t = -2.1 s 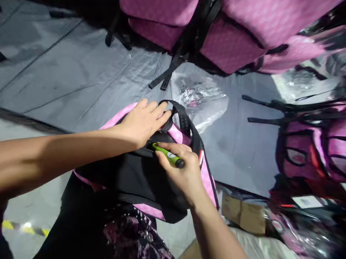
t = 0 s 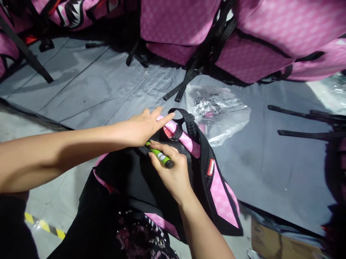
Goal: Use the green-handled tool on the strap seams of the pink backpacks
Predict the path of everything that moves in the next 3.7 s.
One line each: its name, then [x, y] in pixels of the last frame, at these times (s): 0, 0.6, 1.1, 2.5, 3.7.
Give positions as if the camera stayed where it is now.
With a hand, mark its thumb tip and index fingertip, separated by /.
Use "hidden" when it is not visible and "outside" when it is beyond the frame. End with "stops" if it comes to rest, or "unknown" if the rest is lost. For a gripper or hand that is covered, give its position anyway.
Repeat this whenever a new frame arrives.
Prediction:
green-handled tool: [161, 156] [162, 159] [158, 155] [221, 130] [155, 150]
pink and black backpack: [162, 180] [162, 180] [161, 177] [161, 177] [150, 182]
left hand: [146, 134]/[174, 115] [145, 133]/[174, 114] [147, 134]/[174, 114] [139, 131]/[168, 113] [135, 149]/[133, 125]
right hand: [153, 154]/[151, 147] [154, 153]/[150, 147] [151, 153]/[148, 148] [216, 133]/[216, 130] [165, 150]/[158, 150]

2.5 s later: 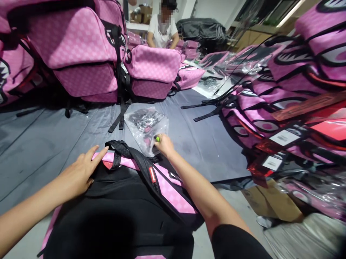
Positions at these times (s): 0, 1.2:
green-handled tool: [158, 139] [108, 184]
pink and black backpack: [122, 209] [110, 223]
left hand: [88, 174]/[106, 148] [86, 195]/[79, 172]
right hand: [156, 143]/[156, 141] [115, 181]/[111, 183]

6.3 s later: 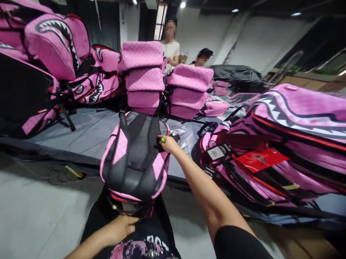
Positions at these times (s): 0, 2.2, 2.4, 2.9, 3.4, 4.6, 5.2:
green-handled tool: [163, 140] [199, 201] [197, 179] [174, 176] [185, 152] [178, 143] [176, 143]
pink and black backpack: [135, 158] [139, 146] [142, 147] [148, 157] [141, 149] [137, 148] [136, 147]
right hand: [161, 142]/[157, 136] [199, 187]/[188, 197] [200, 174]/[177, 171] [171, 169]/[171, 164] [177, 146]/[175, 149] [168, 143]/[168, 150] [167, 143]/[168, 148]

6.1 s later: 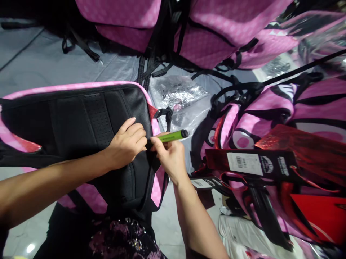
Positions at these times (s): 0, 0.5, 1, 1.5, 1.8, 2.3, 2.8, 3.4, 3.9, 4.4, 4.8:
green-handled tool: [171, 137] [161, 207] [140, 215] [146, 221] [151, 208] [145, 167] [138, 170] [138, 171] [135, 168] stops
pink and black backpack: [86, 146] [86, 175] [102, 235] [117, 195] [121, 182] [115, 179] [107, 179] [109, 177] [105, 176] stops
left hand: [146, 146]/[142, 143] [129, 151]/[123, 137] [99, 166]/[107, 152] [129, 156]/[148, 109] [129, 145]/[152, 109] [128, 140]/[143, 105] [127, 130]/[136, 108] [126, 131]/[134, 106] [124, 130]/[133, 106] stops
right hand: [153, 135]/[154, 141] [152, 172]/[157, 156] [129, 187]/[117, 184] [129, 200]/[120, 198] [132, 202]/[133, 172] [129, 172]/[127, 158] [132, 168]/[124, 163] [133, 167]/[120, 165] [126, 161]/[126, 161] stops

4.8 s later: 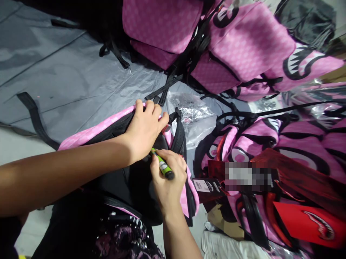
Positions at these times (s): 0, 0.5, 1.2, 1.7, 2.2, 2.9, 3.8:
green-handled tool: [163, 165] [163, 166] [163, 164] [133, 194] [142, 172] [129, 163] [127, 159]
pink and black backpack: [130, 169] [130, 168] [133, 169] [140, 195] [138, 190] [131, 185] [125, 176]
left hand: [153, 131]/[165, 113] [153, 131]/[165, 113] [150, 132]/[164, 113] [103, 144]/[143, 105] [103, 138]/[130, 103] [108, 126]/[131, 101] [111, 128]/[132, 100]
right hand: [157, 157]/[156, 157] [157, 160]/[155, 156] [156, 159]/[154, 155] [125, 192]/[121, 187] [132, 169]/[129, 163] [118, 157]/[116, 150] [118, 153]/[116, 146]

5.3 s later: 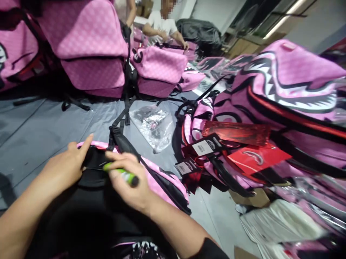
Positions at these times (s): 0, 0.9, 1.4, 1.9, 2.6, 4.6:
green-handled tool: [122, 173] [153, 151] [160, 146] [149, 148] [116, 154] hidden
pink and black backpack: [108, 201] [115, 193] [110, 203] [108, 202] [105, 215] hidden
left hand: [85, 156]/[91, 136] [85, 158]/[91, 135] [84, 161]/[91, 135] [84, 162]/[91, 135] [76, 165]/[66, 139] unknown

